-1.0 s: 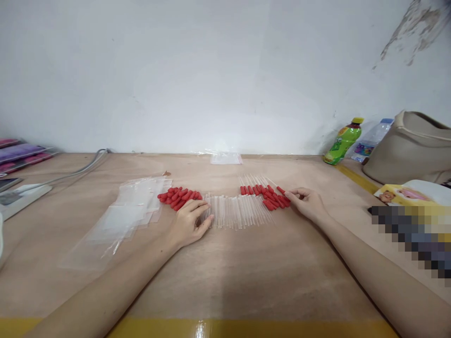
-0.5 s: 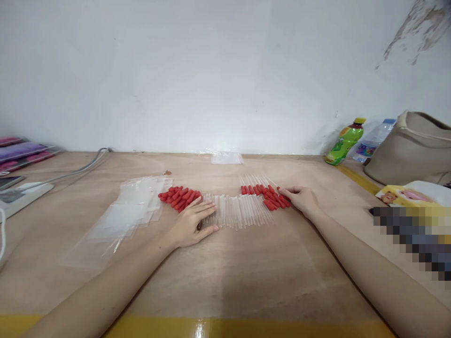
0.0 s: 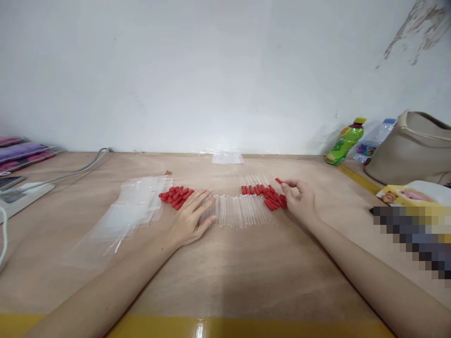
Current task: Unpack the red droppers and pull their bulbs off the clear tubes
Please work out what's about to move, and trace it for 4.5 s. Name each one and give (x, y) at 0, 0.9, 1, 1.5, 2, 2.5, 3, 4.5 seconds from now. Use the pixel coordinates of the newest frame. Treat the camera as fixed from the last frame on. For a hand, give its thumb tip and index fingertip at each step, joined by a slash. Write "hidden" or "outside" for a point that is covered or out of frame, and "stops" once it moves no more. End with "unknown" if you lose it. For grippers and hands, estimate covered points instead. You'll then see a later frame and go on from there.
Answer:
red dropper bulb: (270, 200) (238, 227) (238, 228) (241, 229) (291, 183) (285, 188) hidden hidden
clear dropper tube: (262, 193) (230, 227) (230, 227) (230, 229) (202, 194) (205, 201) hidden hidden
red dropper bulb: (272, 189) (272, 189) (272, 189) (272, 189) (272, 189) (272, 189) (272, 189) (246, 223)
clear dropper tube: (266, 180) (266, 180) (266, 180) (266, 180) (266, 180) (266, 180) (266, 180) (233, 222)
left hand: (212, 216)/(217, 198) (227, 229)/(230, 226) (226, 230)/(230, 227) (224, 232)/(230, 228) (198, 204)/(205, 195) (207, 206)/(213, 205) (217, 222)/(215, 205) (223, 223)/(229, 214)

